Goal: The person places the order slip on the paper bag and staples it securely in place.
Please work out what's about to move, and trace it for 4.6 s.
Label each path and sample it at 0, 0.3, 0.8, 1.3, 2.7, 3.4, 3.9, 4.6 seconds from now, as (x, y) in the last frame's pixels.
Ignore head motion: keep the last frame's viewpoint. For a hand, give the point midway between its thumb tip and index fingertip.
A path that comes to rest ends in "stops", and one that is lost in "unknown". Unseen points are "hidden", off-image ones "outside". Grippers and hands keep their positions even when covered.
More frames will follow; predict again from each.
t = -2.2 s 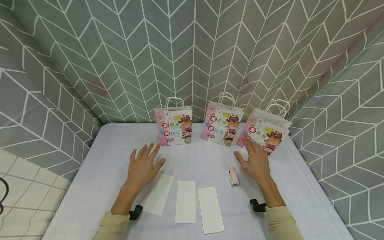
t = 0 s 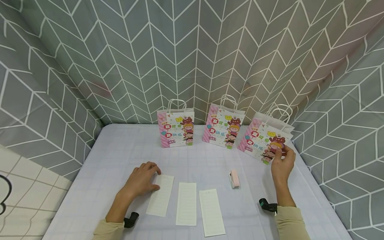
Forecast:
pink and white cartoon paper bag: (265, 137) (265, 137) (265, 138) (265, 140) (255, 147) (254, 150) (251, 151) (239, 151)
white order slip: (160, 195) (160, 195) (160, 195) (160, 195) (162, 193) (163, 191) (163, 190) (166, 187)
left hand: (157, 183) (157, 183) (157, 184) (157, 184) (160, 176) (160, 175) (161, 173) (163, 171)
right hand: (283, 148) (282, 148) (281, 148) (281, 150) (274, 154) (275, 155) (272, 156) (257, 154)

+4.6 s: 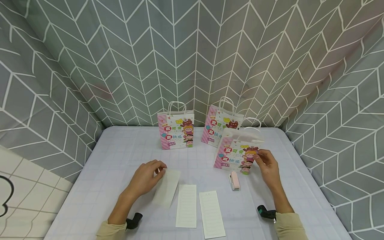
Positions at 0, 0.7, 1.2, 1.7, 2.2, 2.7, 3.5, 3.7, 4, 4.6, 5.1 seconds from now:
pink and white cartoon paper bag: (238, 152) (225, 152) (216, 153) (209, 153) (206, 153) (202, 156) (200, 156) stops
white order slip: (166, 188) (176, 182) (183, 178) (186, 170) (187, 162) (194, 160) (199, 155) stops
left hand: (163, 172) (171, 168) (179, 165) (178, 157) (176, 155) (185, 153) (189, 147) (189, 147) (188, 146) (189, 142) (189, 142)
right hand: (257, 156) (243, 154) (232, 154) (226, 155) (222, 156) (219, 157) (216, 157) (216, 158) (216, 158) (213, 151) (209, 142)

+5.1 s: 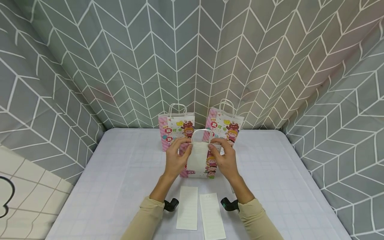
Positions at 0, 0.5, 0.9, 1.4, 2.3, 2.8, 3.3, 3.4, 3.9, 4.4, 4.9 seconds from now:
right hand: (209, 145) (207, 143) (207, 144) (206, 145) (206, 145) (206, 145) (207, 145) (206, 145) (206, 146) (213, 143) (228, 155)

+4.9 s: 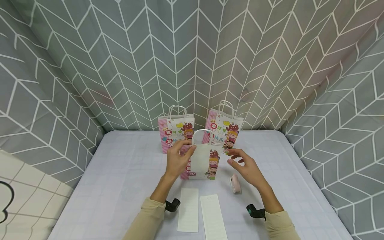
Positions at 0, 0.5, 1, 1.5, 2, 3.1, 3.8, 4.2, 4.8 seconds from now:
small pink stapler: (236, 185) (236, 184) (232, 183) (230, 184) (231, 175) (230, 149) (225, 135) (210, 135) (203, 140)
right hand: (228, 156) (235, 181) (231, 185) (228, 186) (228, 175) (234, 150) (229, 134) (213, 134) (203, 140)

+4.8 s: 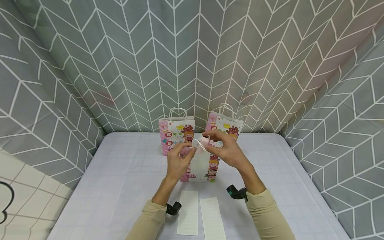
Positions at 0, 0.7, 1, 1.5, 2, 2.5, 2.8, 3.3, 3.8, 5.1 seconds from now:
left hand: (193, 149) (193, 149) (193, 149) (198, 150) (198, 150) (199, 150) (198, 150) (200, 153) stops
right hand: (203, 142) (200, 144) (199, 144) (199, 145) (200, 144) (201, 146) (201, 146) (202, 149) stops

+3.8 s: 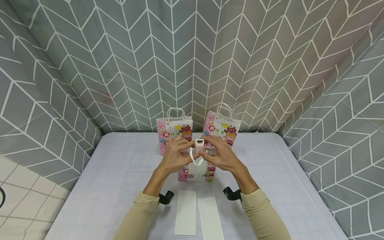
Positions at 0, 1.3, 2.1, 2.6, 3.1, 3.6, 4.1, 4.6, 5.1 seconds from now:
pink and white cartoon paper bag: (197, 164) (197, 164) (197, 164) (197, 164) (195, 164) (188, 164) (172, 162) (146, 158) (124, 151)
white order slip: (197, 164) (197, 164) (197, 164) (198, 162) (196, 162) (188, 162) (173, 160) (147, 155) (124, 148)
small pink stapler: (199, 146) (199, 145) (203, 142) (212, 137) (220, 138) (223, 150) (227, 173) (238, 172) (247, 169)
left hand: (196, 151) (196, 151) (194, 149) (184, 151) (181, 155) (173, 155) (157, 153) (126, 148) (100, 148)
right hand: (199, 147) (199, 147) (203, 144) (214, 136) (222, 137) (223, 149) (227, 171) (239, 171) (249, 168)

